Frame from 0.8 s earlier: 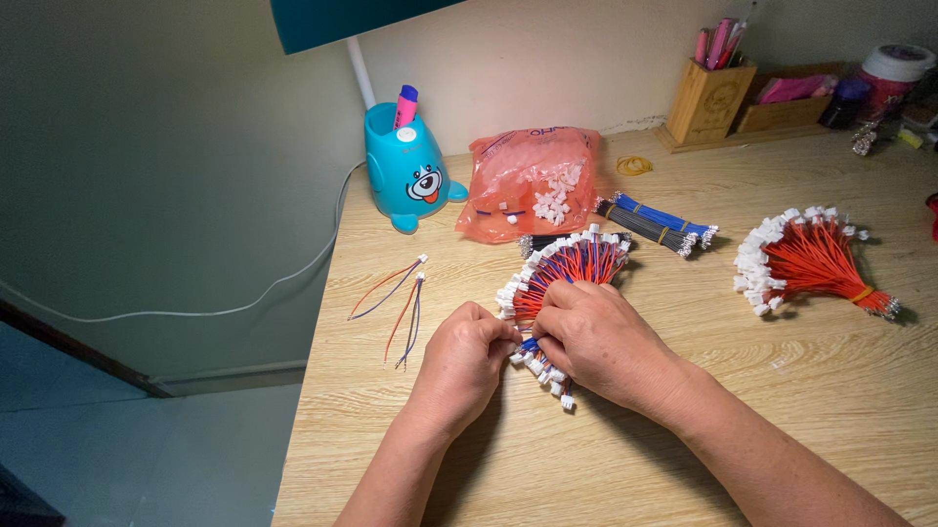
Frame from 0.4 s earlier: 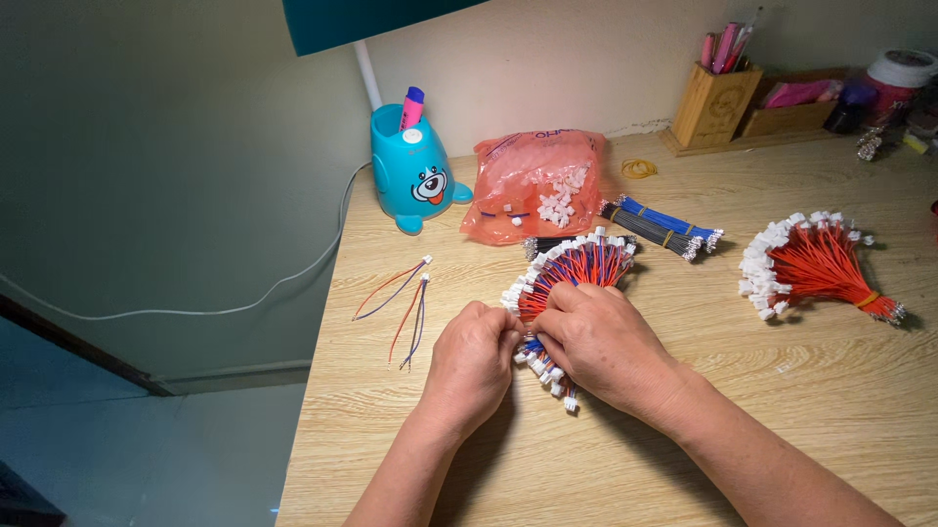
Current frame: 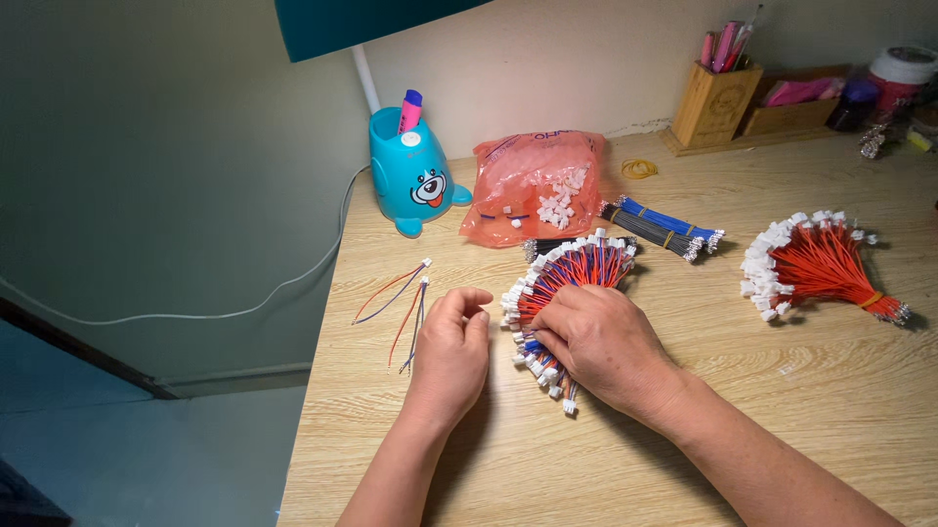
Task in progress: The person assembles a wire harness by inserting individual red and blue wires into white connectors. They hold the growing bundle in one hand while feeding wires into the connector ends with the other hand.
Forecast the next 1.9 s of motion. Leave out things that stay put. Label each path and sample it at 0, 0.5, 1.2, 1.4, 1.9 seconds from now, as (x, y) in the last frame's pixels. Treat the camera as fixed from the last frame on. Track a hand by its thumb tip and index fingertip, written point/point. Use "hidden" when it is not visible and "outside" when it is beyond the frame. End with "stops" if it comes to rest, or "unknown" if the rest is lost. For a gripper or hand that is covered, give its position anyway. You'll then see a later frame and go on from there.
left hand: (480, 314)/(487, 301) (514, 325)/(506, 307) (516, 311)/(510, 305) (517, 309)/(510, 307) (523, 319)/(518, 306)
right hand: (539, 331)/(547, 333) (542, 332)/(556, 338) (563, 321)/(567, 323) (563, 321)/(567, 323) (553, 323)/(556, 325)

